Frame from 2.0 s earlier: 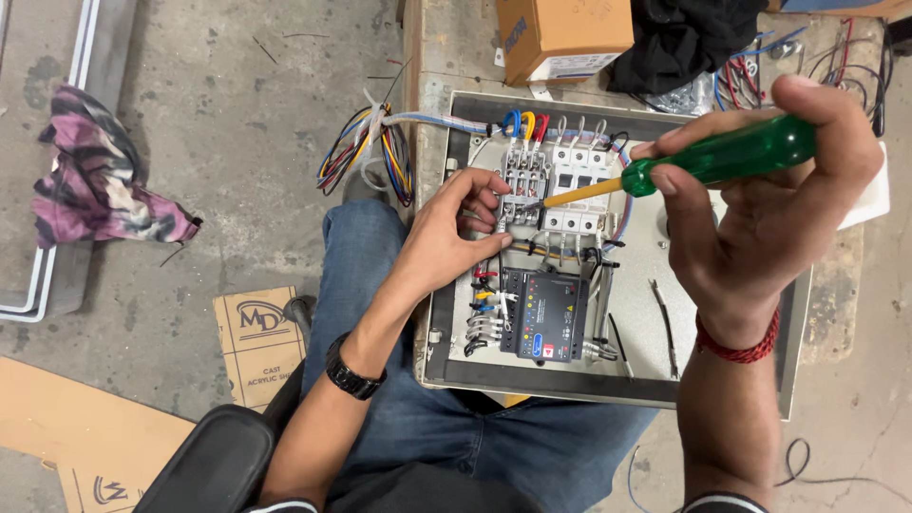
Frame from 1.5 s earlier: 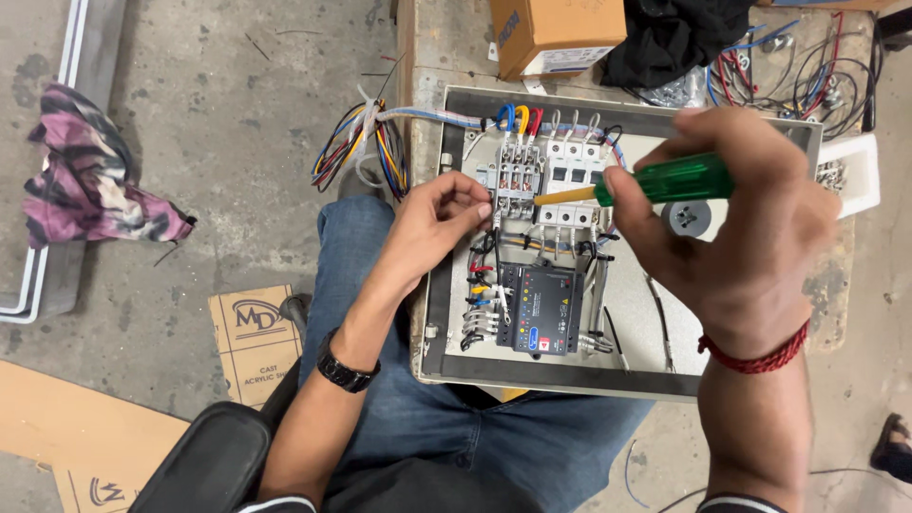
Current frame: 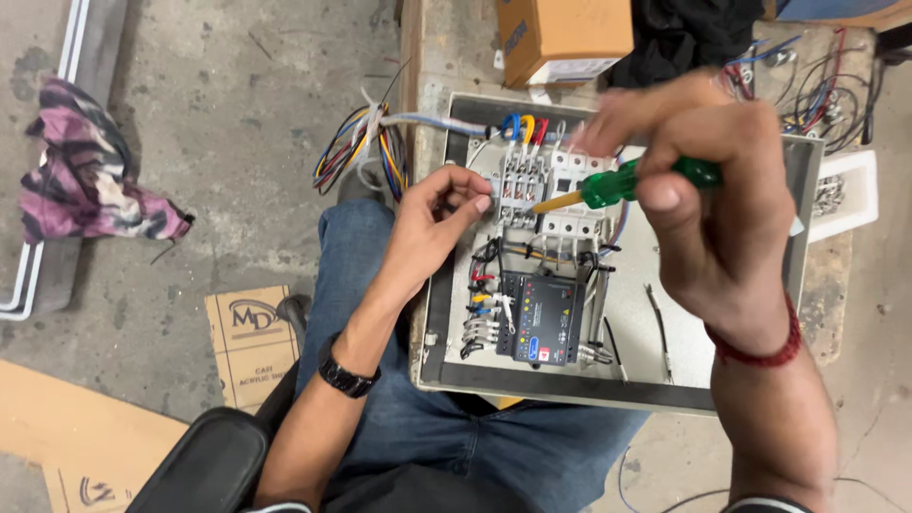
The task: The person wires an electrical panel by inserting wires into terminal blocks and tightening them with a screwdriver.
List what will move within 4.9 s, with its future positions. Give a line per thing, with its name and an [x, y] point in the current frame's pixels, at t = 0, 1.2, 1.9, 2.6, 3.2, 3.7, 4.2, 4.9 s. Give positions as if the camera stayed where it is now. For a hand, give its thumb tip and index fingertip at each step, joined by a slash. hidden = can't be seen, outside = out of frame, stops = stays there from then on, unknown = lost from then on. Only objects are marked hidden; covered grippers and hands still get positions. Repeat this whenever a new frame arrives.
green-handled screwdriver: [616, 187] [579, 190] [576, 209] [594, 207] [599, 210] [595, 218] [586, 223] [594, 198]
left hand: [489, 207]/[490, 198] [517, 247]/[512, 205] [505, 217]/[509, 185] [506, 220]/[512, 187] [505, 220]/[511, 188] [505, 223]/[509, 184] [502, 220]/[506, 196] [501, 216]/[502, 195]
right hand: [632, 218]/[665, 189] [656, 214]/[587, 180] [601, 232]/[626, 201] [596, 263]/[612, 157] [593, 231]/[633, 183] [586, 263]/[617, 188] [609, 248]/[631, 212] [607, 260]/[605, 162]

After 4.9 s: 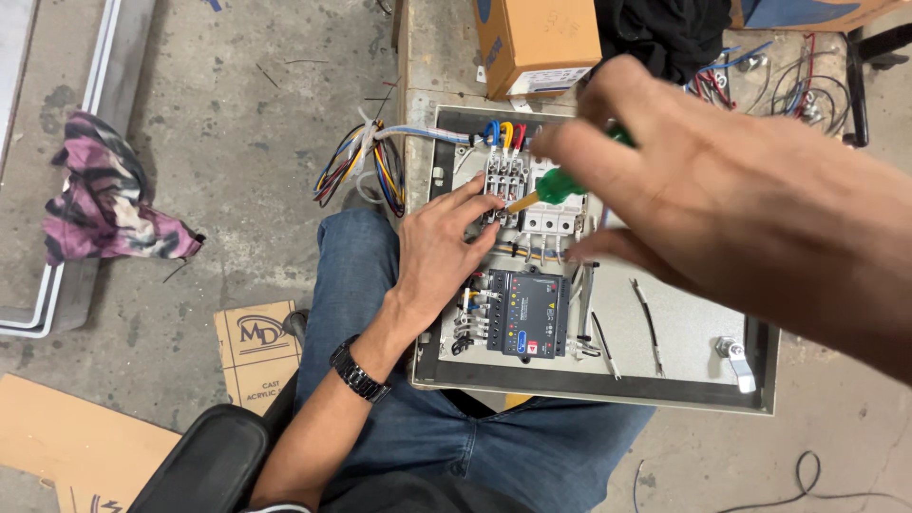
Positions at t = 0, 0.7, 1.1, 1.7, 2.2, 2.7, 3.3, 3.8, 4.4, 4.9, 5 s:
green-handled screwdriver: [559, 185] [571, 187] [574, 206] [583, 190] [578, 214] [752, 256] [761, 279] [760, 352] [640, 340] stops
small terminal screw: hidden hidden hidden hidden hidden hidden hidden [506, 251] [602, 335] [669, 319] [680, 317]
left hand: [494, 224]/[494, 204] [491, 222]/[494, 200] [491, 222]/[494, 200] [490, 222]/[493, 199] [491, 223]/[494, 204] [488, 221]/[493, 205] [492, 228]/[496, 219] [507, 258]/[509, 246] [601, 335]/[605, 324] [617, 370]/[635, 342] [612, 379]/[632, 334]
right hand: [574, 240]/[567, 154] [604, 244]/[634, 160] [624, 253]/[669, 195] [613, 225]/[606, 187] [632, 227]/[641, 202] [804, 295]/[852, 250] [782, 313]/[834, 281] [740, 380]/[798, 382] [631, 363]/[642, 347] [648, 342]/[653, 327] [678, 321]/[681, 307]

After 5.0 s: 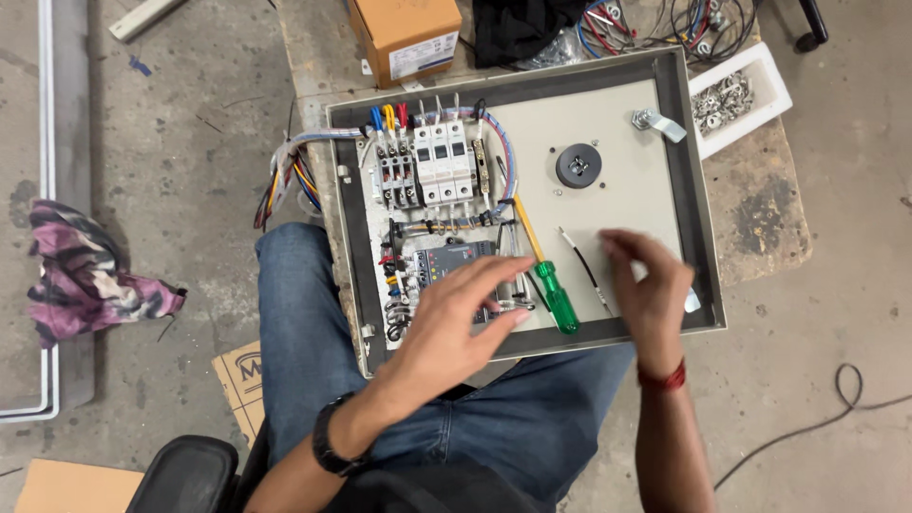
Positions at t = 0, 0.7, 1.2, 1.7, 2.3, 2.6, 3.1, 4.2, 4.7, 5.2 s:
short black wire with white ends: hidden hidden hidden [559, 194] [457, 263] [444, 271] [429, 239] [415, 241] [416, 252] [415, 240]
left hand: [520, 313]/[529, 264] [419, 283]/[426, 274] [421, 273]/[431, 262] [414, 272]/[424, 263] [449, 286]/[461, 270] [446, 286]/[446, 272] [421, 215]/[427, 208] [399, 205]/[385, 181] [400, 224]/[403, 214] [407, 230]/[407, 233]
right hand: [602, 247]/[600, 232] [599, 242]/[604, 226] [529, 192]/[522, 176] [583, 184]/[589, 178] [469, 231]/[454, 207] [450, 251]/[446, 242] [425, 242]/[432, 232] [419, 220]/[426, 220] [418, 227]/[424, 218] [417, 233]/[416, 213]

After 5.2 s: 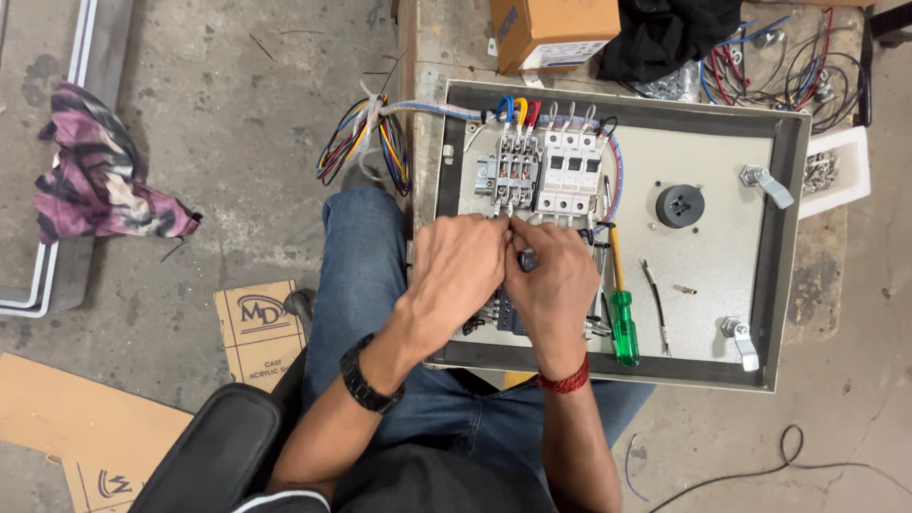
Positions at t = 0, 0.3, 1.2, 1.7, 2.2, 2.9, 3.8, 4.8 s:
short black wire with white ends: [509, 242] [510, 241] [502, 221] [505, 225] [505, 218] [498, 209] [500, 218] [473, 274]
small terminal screw: [685, 289] [685, 289] [685, 289] [685, 289] [711, 288] hidden hidden [663, 244]
left hand: [505, 230]/[499, 231] [508, 222]/[508, 214] [517, 210]/[499, 216] [521, 213]/[502, 216] [521, 213]/[501, 217] [504, 210]/[489, 216] [506, 218]/[491, 218] [499, 258]/[486, 251]
right hand: [513, 235]/[518, 215] [516, 247]/[521, 221] [683, 321]/[693, 302] [646, 324]/[656, 323] [710, 299]/[717, 281] [496, 179]/[495, 175] [517, 175]/[515, 179] [663, 248]/[677, 238]

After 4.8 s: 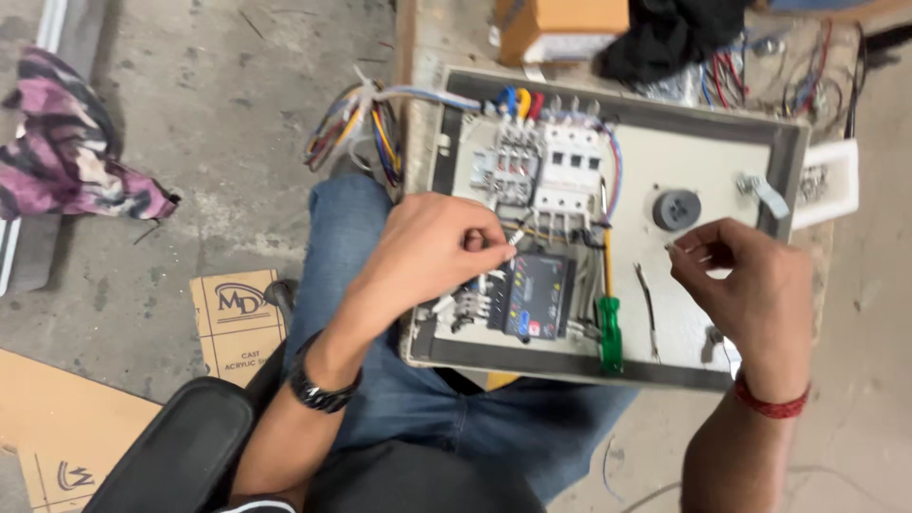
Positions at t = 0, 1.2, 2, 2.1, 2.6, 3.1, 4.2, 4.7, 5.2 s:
short black wire with white ends: [477, 271] [496, 264] [552, 296] [553, 295] [548, 234] [531, 228] [529, 228] [530, 230] [515, 223]
small terminal screw: [670, 248] [662, 292] stops
left hand: [505, 255]/[492, 247] [469, 265]/[490, 250] [517, 286]/[523, 274] [521, 287]/[526, 274] [526, 254]/[526, 241] [496, 221]/[505, 211] [503, 176]/[509, 178] [496, 193]/[502, 184] [480, 245]/[484, 231]
right hand: [669, 252]/[684, 243] [543, 312]/[548, 292] [540, 293]/[546, 282] [539, 292]/[546, 282] [544, 226]/[548, 218] [515, 217]/[522, 204] [511, 217]/[518, 226] [513, 219]/[523, 222] [509, 220]/[518, 213]

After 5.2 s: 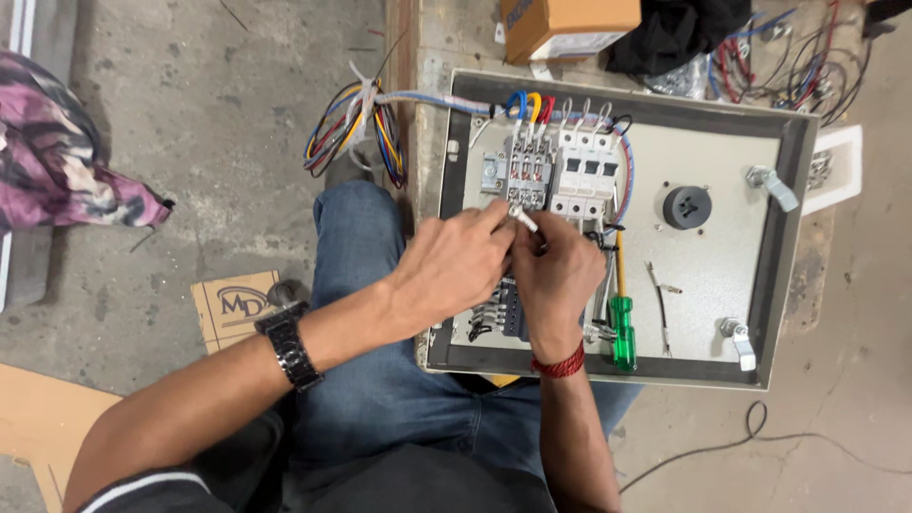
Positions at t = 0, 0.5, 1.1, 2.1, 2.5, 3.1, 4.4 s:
short black wire with white ends: [529, 229] [532, 236] [522, 251] [529, 248] [530, 240] [522, 227] [511, 224]
left hand: [495, 253]/[498, 240] [491, 252]/[491, 246] [498, 256]/[497, 257] [503, 242]/[507, 209] [505, 252]/[509, 216] [514, 249]/[513, 223] [507, 257]/[509, 215]
right hand: [521, 226]/[531, 219] [525, 239]/[523, 215] [544, 248]/[523, 216] [537, 259]/[525, 233] [555, 248]/[550, 234] [528, 235]/[534, 224] [519, 221]/[525, 219]

